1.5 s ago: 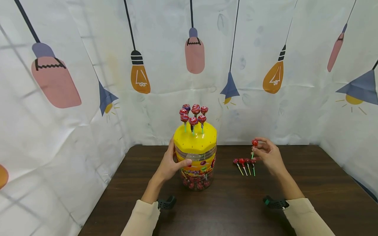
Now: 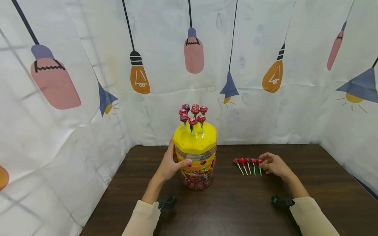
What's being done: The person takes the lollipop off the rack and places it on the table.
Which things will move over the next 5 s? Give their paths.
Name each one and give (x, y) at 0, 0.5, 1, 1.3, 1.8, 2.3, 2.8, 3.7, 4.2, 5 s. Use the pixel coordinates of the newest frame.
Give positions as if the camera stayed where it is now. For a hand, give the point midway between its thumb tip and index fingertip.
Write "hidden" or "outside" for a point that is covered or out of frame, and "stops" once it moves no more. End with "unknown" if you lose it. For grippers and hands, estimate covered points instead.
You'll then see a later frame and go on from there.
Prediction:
dark pink lollipop with pale green stick: (202, 121) (202, 121) (202, 121) (202, 121) (202, 121) (203, 120) (217, 118) (249, 144) (256, 148) (265, 155)
right hand: (255, 163) (256, 160) (240, 148) (221, 142) (200, 119) (196, 118) (209, 117) (244, 143) (251, 147) (260, 154)

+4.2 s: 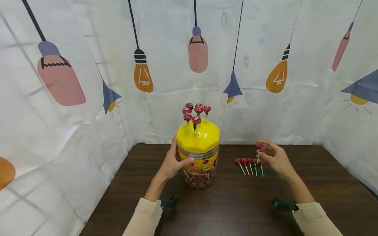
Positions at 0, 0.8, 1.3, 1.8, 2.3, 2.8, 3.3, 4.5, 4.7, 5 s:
dark pink lollipop with pale green stick: (259, 149) (268, 155) (270, 160) (268, 162) stops
right hand: (254, 148) (262, 155) (265, 160) (263, 162) (263, 164) (265, 160) (250, 149) (203, 109) stops

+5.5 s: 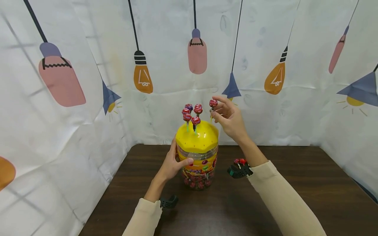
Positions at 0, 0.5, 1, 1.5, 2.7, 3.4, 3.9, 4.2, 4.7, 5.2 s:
red lollipop with yellow stick: (213, 106) (226, 124) (237, 140) (244, 155) (244, 170) (243, 175) (242, 177) stops
right hand: (206, 105) (220, 123) (231, 140) (238, 155) (238, 170) (237, 175) (237, 177) (238, 171) (226, 151) (201, 125)

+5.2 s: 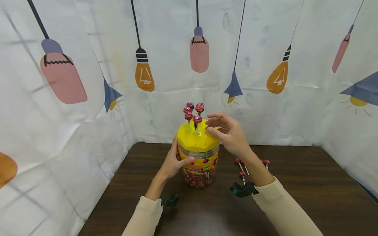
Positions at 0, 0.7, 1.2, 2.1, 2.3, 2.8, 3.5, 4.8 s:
dark red lollipop with green stick: (197, 123) (196, 122) (198, 120) (218, 127) (224, 131) (237, 142) (250, 159) (252, 177)
right hand: (202, 124) (190, 120) (191, 117) (211, 125) (217, 129) (231, 140) (244, 158) (246, 174)

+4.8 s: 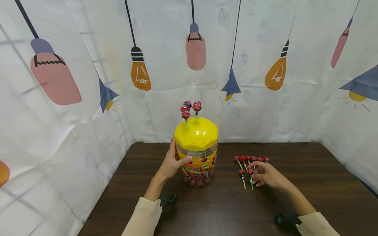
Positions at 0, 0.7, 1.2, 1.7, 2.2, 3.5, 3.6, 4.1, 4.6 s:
red swirl lollipop with green stick: (197, 108) (197, 108) (197, 108) (197, 108) (197, 108) (196, 109) (196, 109) (203, 108) (219, 122)
right hand: (245, 173) (243, 174) (245, 172) (239, 160) (218, 121) (189, 109) (189, 108) (196, 107) (212, 121)

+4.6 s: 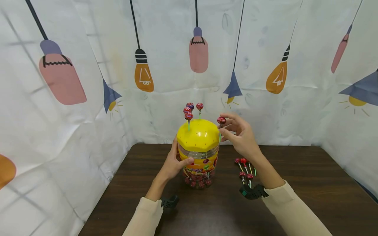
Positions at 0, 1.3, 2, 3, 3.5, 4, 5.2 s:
red swirl lollipop with green stick: (221, 123) (259, 166) (257, 175) (256, 178) (256, 184) stops
right hand: (215, 123) (254, 167) (252, 175) (250, 178) (249, 166) (222, 125) (194, 105)

